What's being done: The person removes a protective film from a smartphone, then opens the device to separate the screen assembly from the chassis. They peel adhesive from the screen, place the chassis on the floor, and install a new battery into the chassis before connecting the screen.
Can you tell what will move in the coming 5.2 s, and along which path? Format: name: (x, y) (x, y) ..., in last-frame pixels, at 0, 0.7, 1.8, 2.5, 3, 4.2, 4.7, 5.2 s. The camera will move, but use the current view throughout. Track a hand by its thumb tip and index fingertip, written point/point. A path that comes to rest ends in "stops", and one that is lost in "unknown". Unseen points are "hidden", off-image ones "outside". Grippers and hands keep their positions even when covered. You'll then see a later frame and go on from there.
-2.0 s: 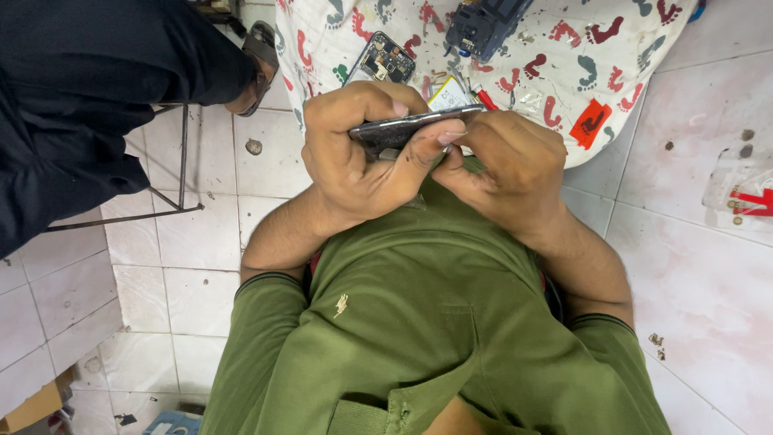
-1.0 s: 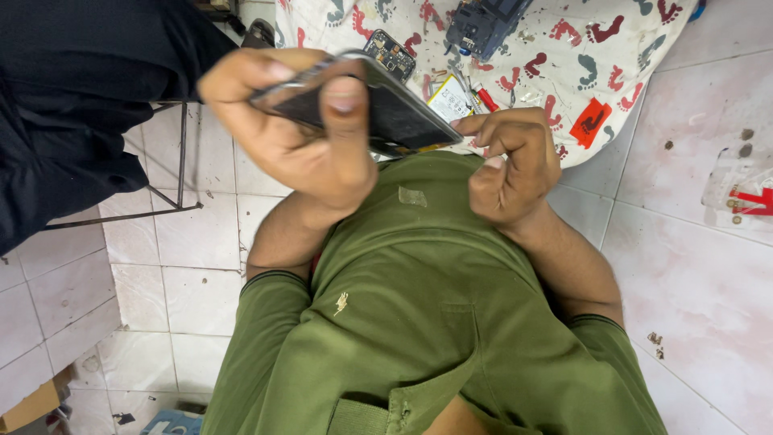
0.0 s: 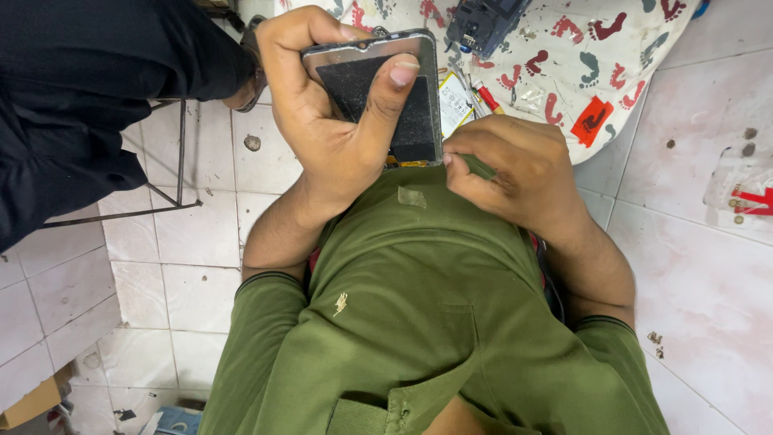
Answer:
phone screen assembly: (380, 97) (391, 110) (348, 89) (378, 65) (401, 65) (452, 67) (398, 96) (447, 143)
left hand: (408, 68)/(344, 43) (419, 94)/(349, 71) (330, 52)/(267, 33) (320, 6)/outside (366, 45)/(330, 15) (303, 92)/(423, 61) (424, 123)/(443, 100) (463, 174)/(453, 123)
right hand: (449, 158)/(457, 149) (458, 141)/(465, 137) (456, 149)/(451, 131) (458, 140)/(465, 102) (485, 133)/(487, 105) (542, 134)/(567, 124) (482, 194)/(511, 168) (491, 177)/(510, 169)

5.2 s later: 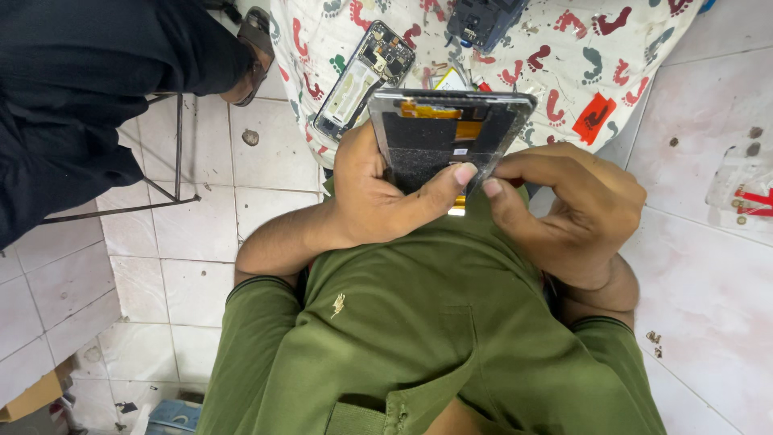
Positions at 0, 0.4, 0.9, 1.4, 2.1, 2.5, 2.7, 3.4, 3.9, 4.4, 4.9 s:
phone screen assembly: (447, 139) (484, 154) (475, 146) (474, 146) (491, 153) (485, 147) (477, 141) (380, 108) (432, 136) (457, 149) (460, 158)
left hand: (463, 171)/(453, 119) (475, 187)/(468, 136) (473, 184)/(461, 129) (469, 180)/(465, 126) (484, 179)/(477, 133) (478, 180)/(462, 133) (473, 177)/(457, 127) (404, 141)/(374, 99) (446, 165)/(433, 119) (461, 187)/(452, 136) (467, 184)/(449, 138)
right hand: (491, 174)/(511, 166) (491, 175)/(511, 170) (490, 184)/(515, 178) (486, 178)/(511, 174) (493, 170)/(515, 175) (495, 175)/(516, 179) (501, 178)/(516, 181) (593, 142)/(595, 143) (494, 170)/(506, 145) (499, 167)/(517, 160) (502, 160)/(526, 157)

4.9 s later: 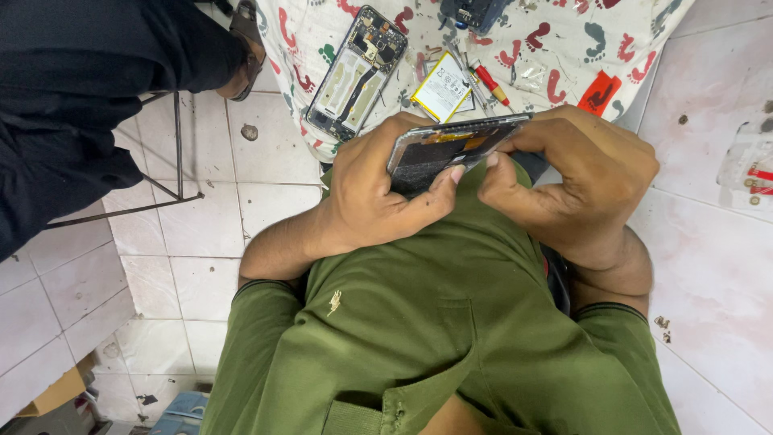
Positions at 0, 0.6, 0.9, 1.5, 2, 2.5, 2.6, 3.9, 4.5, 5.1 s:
phone screen assembly: (449, 147) (458, 154) (448, 141) (412, 130) (426, 123) (426, 136) (443, 142) (441, 132) (395, 74) (546, 63)
open phone chassis: (355, 73) (355, 73) (355, 73) (355, 73) (355, 73) (355, 73) (355, 73) (355, 73) (355, 73) (368, 44)
left hand: (458, 175)/(436, 127) (461, 188)/(443, 137) (455, 171)/(435, 124) (433, 153)/(404, 98) (438, 151)/(420, 107) (453, 164)/(429, 103) (457, 166)/(437, 108) (457, 150)/(441, 101) (413, 89)/(391, 45) (387, 54)/(362, 9)
right hand: (494, 148)/(518, 144) (545, 127)/(560, 128) (497, 148)/(518, 153) (470, 171)/(486, 171) (473, 157)/(491, 152) (484, 167)/(496, 162) (492, 163)/(505, 160) (497, 93)/(509, 74) (515, 140)/(492, 160) (559, 84)/(553, 58)

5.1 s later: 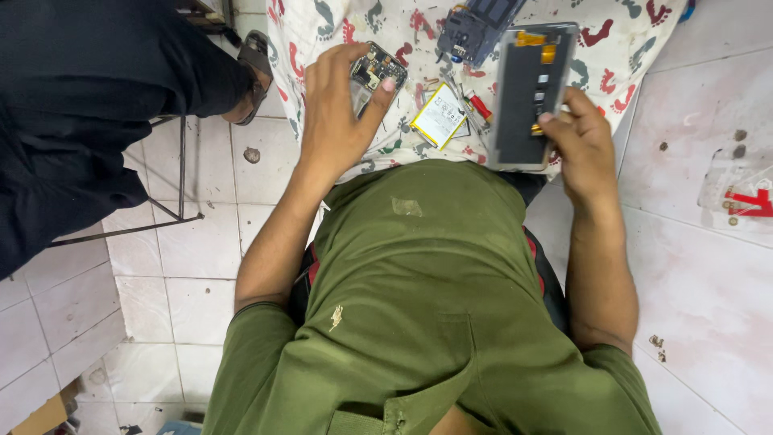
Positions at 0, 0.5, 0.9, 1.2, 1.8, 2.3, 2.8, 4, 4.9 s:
phone screen assembly: (531, 97) (564, 75) (550, 95) stops
open phone chassis: (372, 80) (373, 89) (362, 90) (353, 79) (345, 76) (341, 74) (344, 78) (403, 101) (400, 126)
yellow-edged white battery: (438, 115) (438, 115) (430, 121) (415, 113) (400, 106) (413, 103) (422, 114) (410, 132) (398, 148)
left hand: (387, 87)/(365, 47) (372, 109)/(350, 80) (357, 93)/(349, 57) (349, 92)/(336, 50) (345, 88)/(326, 48) (343, 87)/(324, 48) (348, 94)/(330, 51) (411, 125)/(383, 67) (413, 145)/(398, 105)
right hand: (544, 115)/(538, 92) (525, 116)/(522, 80) (447, 143)/(406, 107) (423, 139)/(398, 112) (417, 116)/(404, 93) (400, 132)/(420, 72) (405, 144)/(425, 86) (430, 125)/(440, 89) (441, 119)/(452, 81)

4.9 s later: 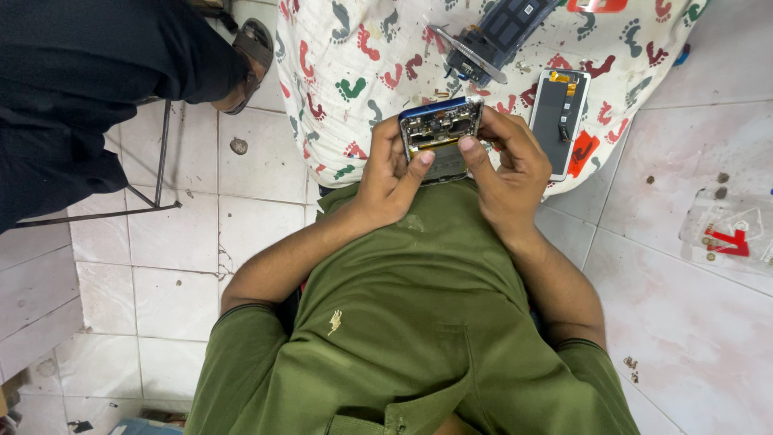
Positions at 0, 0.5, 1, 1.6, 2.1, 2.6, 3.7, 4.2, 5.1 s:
phone screen assembly: (558, 121) (558, 121) (558, 121) (552, 115) (580, 109) (492, 149) (465, 205) (463, 226) (424, 278)
open phone chassis: (441, 138) (445, 141) (436, 126) (396, 107) (418, 119) (424, 134) (436, 165) (437, 169) (445, 192)
yellow-edged white battery: (440, 160) (443, 159) (434, 146) (407, 126) (425, 139) (430, 156) (419, 184) (437, 183) (449, 204)
left hand: (429, 155)/(418, 114) (430, 164)/(416, 132) (423, 141)/(410, 108) (388, 114)/(363, 75) (405, 121)/(387, 73) (407, 137)/(394, 93) (421, 191)/(406, 108) (427, 207)/(420, 135) (417, 212)/(426, 179)
right hand: (463, 134)/(478, 98) (463, 133)/(482, 102) (486, 134)/(522, 91) (536, 142)/(565, 112) (641, 122)/(546, 84) (467, 190)/(493, 115) (466, 222)/(468, 210) (479, 240)/(479, 229) (471, 273)/(430, 231)

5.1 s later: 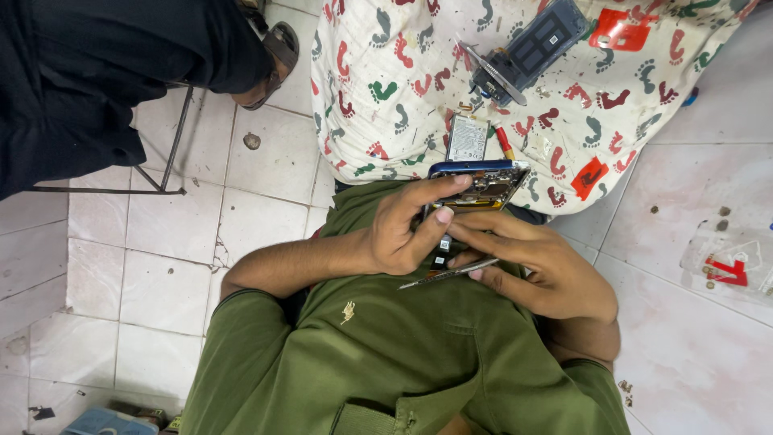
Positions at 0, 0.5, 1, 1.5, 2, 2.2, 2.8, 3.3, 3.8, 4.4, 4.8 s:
phone screen assembly: (449, 273) (446, 275) (439, 282) (435, 269) (464, 204) (487, 146) (456, 151) (466, 158) (476, 149) (484, 151) (485, 156)
open phone chassis: (473, 196) (471, 198) (467, 206) (471, 195) (457, 148) (451, 119) (450, 100) (450, 107) (449, 101) (455, 104) (455, 112)
yellow-edged white battery: (476, 208) (474, 210) (467, 218) (469, 212) (452, 173) (445, 157) (443, 152) (442, 148) (450, 139) (462, 116) (465, 122)
left hand: (444, 213)/(457, 182) (438, 210)/(452, 179) (438, 212)/(447, 192) (435, 202)/(448, 176) (433, 166)/(435, 114) (405, 152)/(414, 85) (422, 166)/(421, 82) (426, 158)/(419, 74) (420, 138)/(421, 60) (416, 151)/(409, 80) (416, 157)/(409, 92)
right hand: (489, 276)/(455, 231) (482, 278)/(454, 235) (486, 281)/(452, 239) (476, 274)/(453, 233) (478, 223)/(475, 181) (455, 174)/(499, 107) (433, 196)/(463, 108) (432, 195)/(465, 105) (438, 189)/(445, 107) (451, 190)/(442, 128) (448, 190)/(442, 138)

